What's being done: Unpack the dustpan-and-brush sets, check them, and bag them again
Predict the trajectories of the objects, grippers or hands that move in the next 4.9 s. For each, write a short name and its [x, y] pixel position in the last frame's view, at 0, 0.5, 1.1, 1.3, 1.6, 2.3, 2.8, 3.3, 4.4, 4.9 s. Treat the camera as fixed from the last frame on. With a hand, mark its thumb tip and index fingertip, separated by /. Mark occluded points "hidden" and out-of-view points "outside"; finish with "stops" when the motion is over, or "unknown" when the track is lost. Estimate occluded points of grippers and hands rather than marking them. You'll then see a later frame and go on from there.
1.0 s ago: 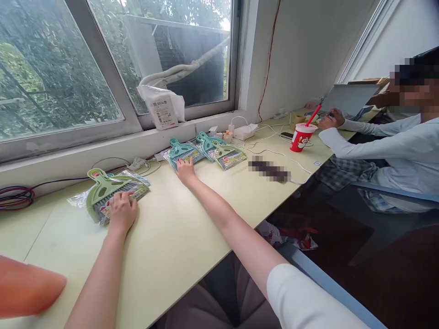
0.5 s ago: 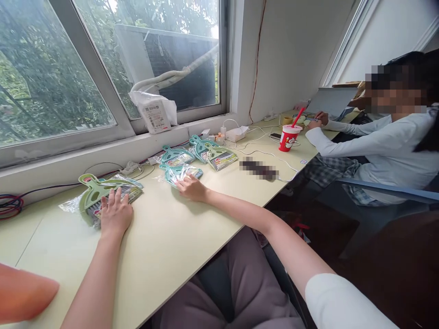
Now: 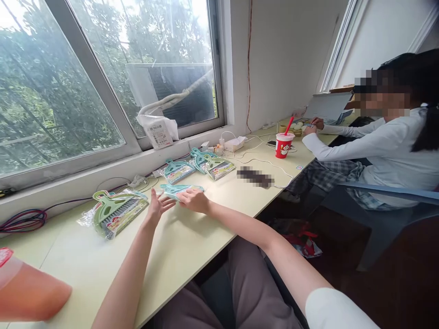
teal dustpan-and-brush set: [181, 191] [162, 189] [175, 188] [176, 188] [179, 191] [187, 184] [184, 186] [178, 200] [193, 213] [195, 211]
clear plastic bag: [179, 191] [160, 188] [175, 186] [176, 186] [178, 188] [102, 209] [114, 214] stops
colorful paper label card: [180, 189] [170, 191] [181, 194] [182, 193] [188, 196] [196, 188] [194, 189] [207, 190] [212, 191] [212, 191]
left hand: [160, 190]/[166, 192] [157, 202]/[157, 196] [163, 197]/[167, 194] [165, 196]/[167, 194] [160, 195]/[165, 193] [115, 211]/[95, 212] [151, 195]/[154, 193] [163, 206]/[166, 205] [179, 207]/[181, 210] [180, 207]/[182, 209]
right hand: [181, 200]/[178, 198] [177, 203]/[177, 200] [187, 190]/[188, 186] [186, 190]/[188, 184] [186, 192]/[191, 185] [194, 184]/[200, 180] [193, 186]/[197, 182] [208, 191]/[210, 177] [187, 205]/[191, 199] [189, 202]/[195, 200]

